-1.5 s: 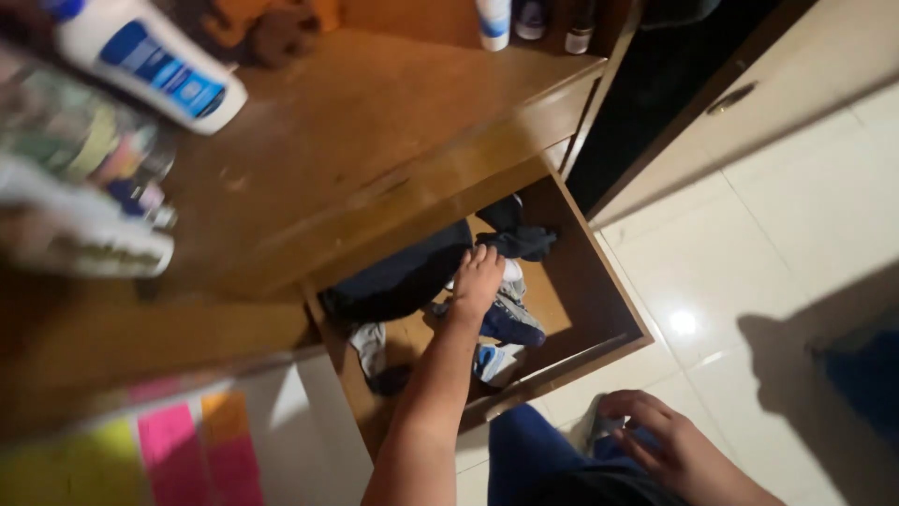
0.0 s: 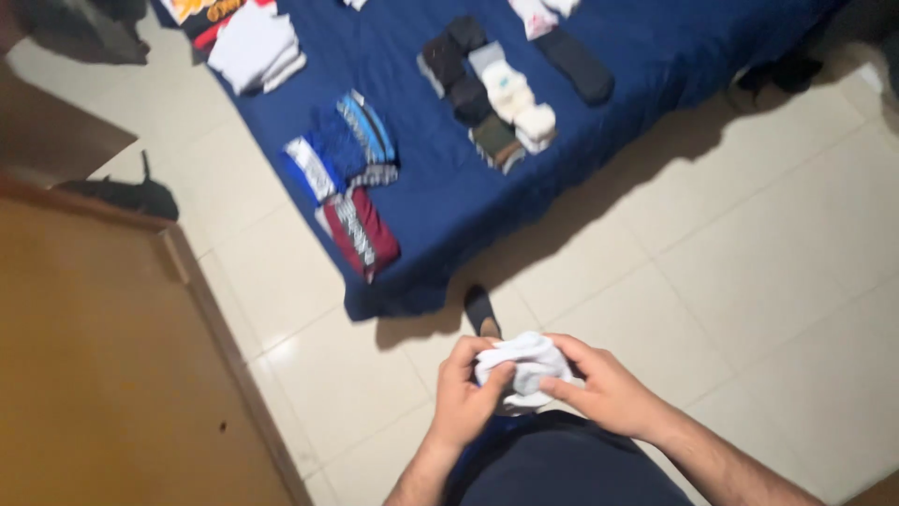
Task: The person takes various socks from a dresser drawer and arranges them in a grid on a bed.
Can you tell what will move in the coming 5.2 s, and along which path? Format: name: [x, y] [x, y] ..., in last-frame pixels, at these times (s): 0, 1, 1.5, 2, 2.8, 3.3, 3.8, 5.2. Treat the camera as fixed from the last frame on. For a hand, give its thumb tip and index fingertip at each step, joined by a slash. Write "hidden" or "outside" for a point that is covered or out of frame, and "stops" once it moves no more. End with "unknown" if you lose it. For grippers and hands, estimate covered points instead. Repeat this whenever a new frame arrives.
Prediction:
white folded socks: [523, 368] [500, 11] outside hidden hidden hidden hidden hidden
right hand: [541, 380]/[530, 339] [508, 18]/[510, 15] [456, 33]/[445, 23] [549, 425]/[522, 447] outside outside outside outside

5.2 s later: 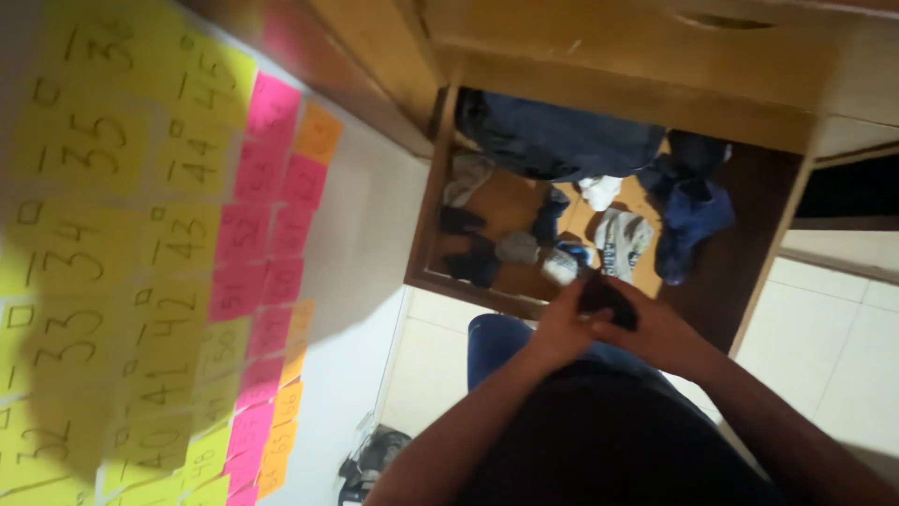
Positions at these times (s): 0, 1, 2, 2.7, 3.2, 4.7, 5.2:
black socks with gray bands: [605, 299] [699, 298] [703, 271] stops
small black dotted sock bundle: hidden [491, 242] [762, 335] outside outside hidden hidden
left hand: [602, 308]/[594, 279] [489, 258]/[486, 239] [697, 338]/[692, 321] outside outside outside outside
right hand: [603, 316]/[604, 280] [714, 292]/[731, 283] [700, 348]/[711, 323] outside outside outside outside

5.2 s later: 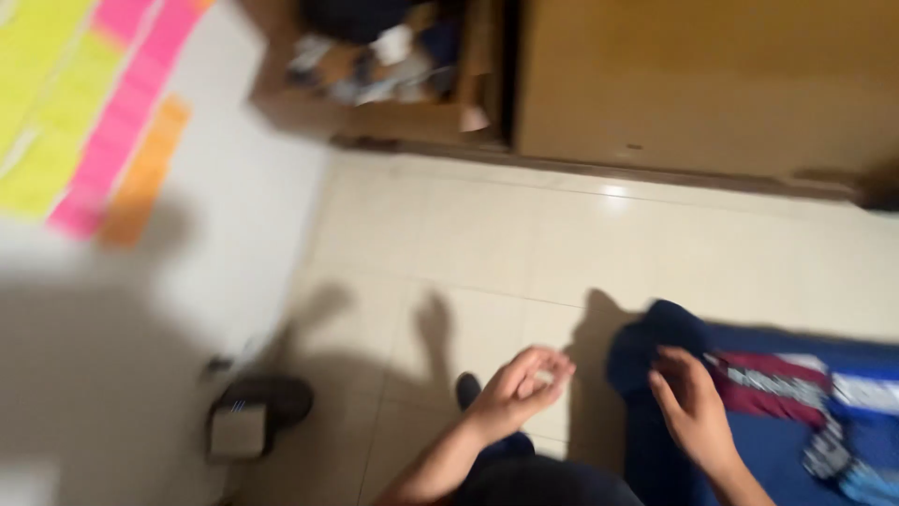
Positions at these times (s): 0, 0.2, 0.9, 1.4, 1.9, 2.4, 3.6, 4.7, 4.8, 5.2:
gray sock with blue stripes: [359, 64] [359, 64] [359, 64] [366, 73] [360, 22] [409, 27] [658, 387] outside outside outside
gray sock with blue stripes: [304, 73] [304, 73] [304, 73] [311, 79] [309, 57] [381, 0] [756, 365] outside outside hidden
left hand: [560, 385]/[566, 363] [431, 307]/[439, 290] [297, 96]/[297, 97] [318, 93]/[319, 90] [312, 67]/[310, 66] [392, 6]/[401, 13] [744, 376]/[747, 381] outside outside outside
right hand: [654, 377]/[663, 350] [511, 293]/[513, 275] [360, 53]/[364, 54] [373, 65]/[367, 56] [374, 11]/[377, 26] [399, 33]/[397, 40] [642, 366]/[664, 380] outside outside outside

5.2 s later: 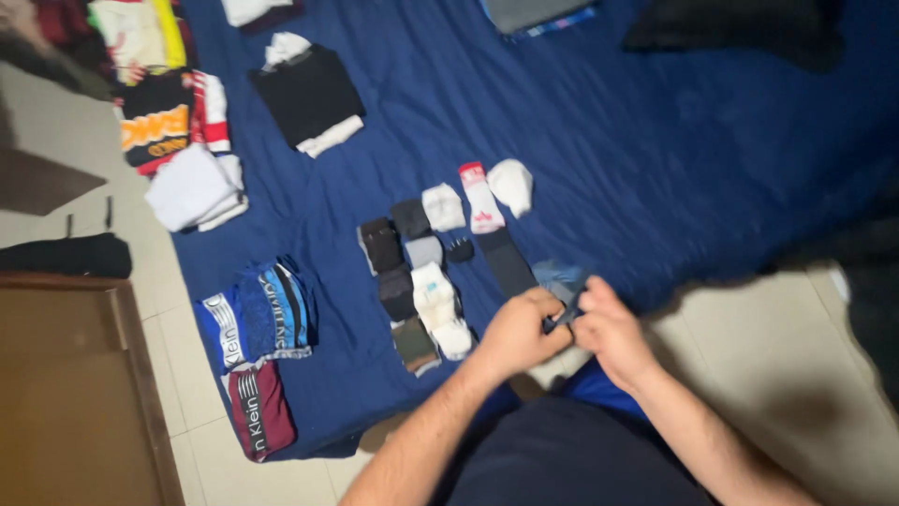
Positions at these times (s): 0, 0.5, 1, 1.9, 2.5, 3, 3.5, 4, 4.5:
gray sock with blue stripes: [560, 287] [588, 221] [627, 166] [525, 270] [576, 215] [578, 192] [586, 204] [593, 210] [605, 219]
gray sock with blue stripes: hidden hidden hidden hidden [522, 204] [564, 219] [565, 231] [569, 241] [556, 240]
left hand: [565, 331]/[558, 323] [631, 250]/[617, 257] [653, 198]/[641, 202] [528, 198]/[518, 204] [535, 219]/[519, 204] [558, 229]/[548, 223] [552, 246]/[553, 239] [580, 281]/[576, 252] [563, 246]/[552, 242]
right hand: [581, 325]/[577, 276] [583, 212]/[571, 231] [582, 179]/[575, 183] [632, 218]/[598, 209] [562, 179]/[544, 194] [576, 176]/[562, 189] [582, 177]/[567, 188] [578, 184]/[563, 191] [596, 193]/[581, 189]

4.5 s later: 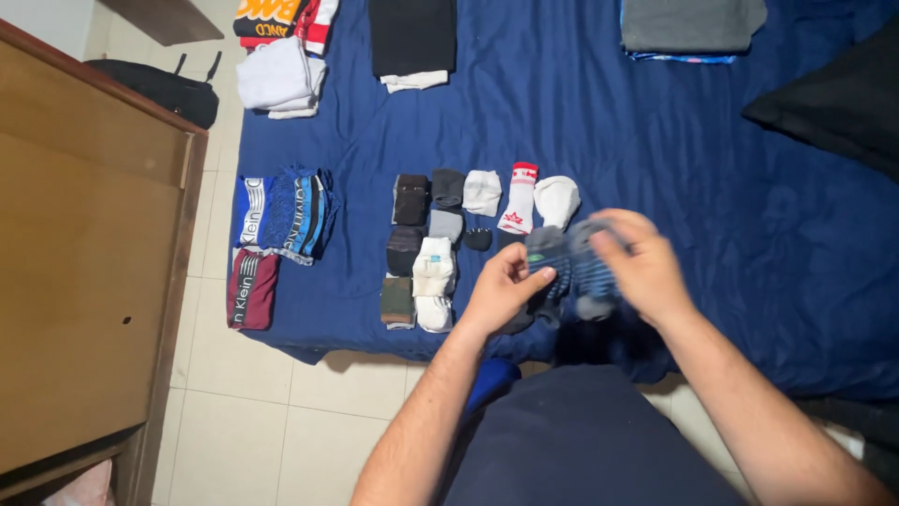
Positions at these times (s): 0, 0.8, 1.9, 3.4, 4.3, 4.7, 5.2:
gray sock with blue stripes: [591, 270] [561, 278] [536, 280] [553, 265] [547, 263] [590, 255] [580, 262]
gray sock with blue stripes: [546, 267] hidden hidden hidden hidden [530, 256] [560, 280]
left hand: [549, 275]/[543, 267] [536, 243]/[540, 239] [484, 247]/[497, 240] [515, 245]/[529, 248] [529, 257]/[544, 253] [535, 258]/[540, 260] [573, 284]/[544, 234]
right hand: [594, 242]/[585, 232] [566, 261]/[573, 245] [585, 285]/[567, 282] [610, 288]/[596, 266] [552, 288]/[555, 277] [599, 255]/[604, 246] [600, 253]/[597, 231]

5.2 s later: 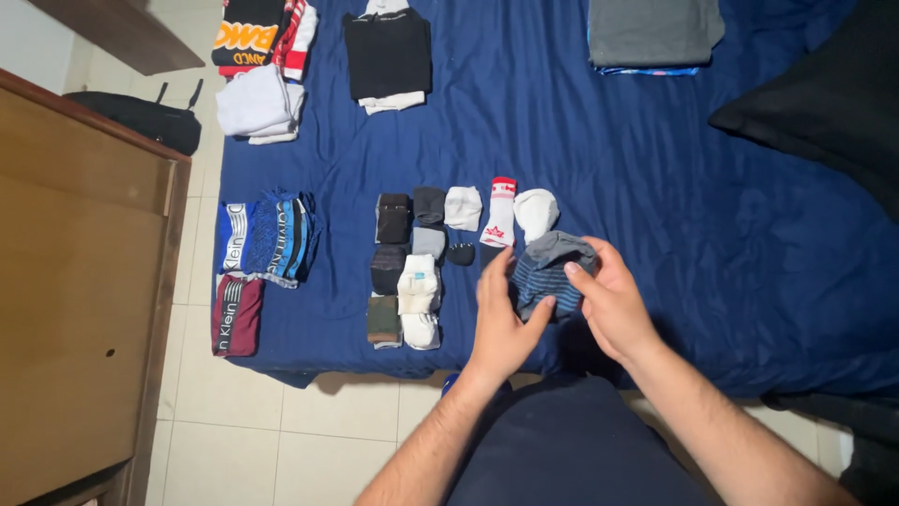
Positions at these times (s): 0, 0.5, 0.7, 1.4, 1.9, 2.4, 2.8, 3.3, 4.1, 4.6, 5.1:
gray sock with blue stripes: [552, 274] [572, 270] [578, 280] [543, 296] [537, 298] [530, 298] [561, 322] [551, 342] [558, 316] [545, 327] [528, 315]
gray sock with blue stripes: [534, 292] [559, 295] [572, 315] [555, 342] [548, 348] [537, 343] [555, 350] [550, 356] [555, 330] [544, 335] [528, 325]
left hand: [546, 296]/[515, 249] [532, 311]/[515, 297] [551, 330]/[547, 307] [548, 325]/[548, 297] [547, 311]/[547, 279] [517, 273]/[528, 259] [541, 295]/[556, 286] [522, 297]/[548, 299] [551, 329]/[553, 325] [537, 327]/[540, 324] [527, 315]/[528, 305]
right hand: [571, 264]/[568, 243] [613, 237]/[610, 230] [609, 241]/[605, 229] [578, 281]/[575, 254] [572, 356]/[552, 341] [558, 376]/[550, 352] [548, 276]/[545, 271] [579, 327]/[555, 316] [569, 300]/[573, 282] [581, 327]/[558, 322] [560, 321]/[544, 310]

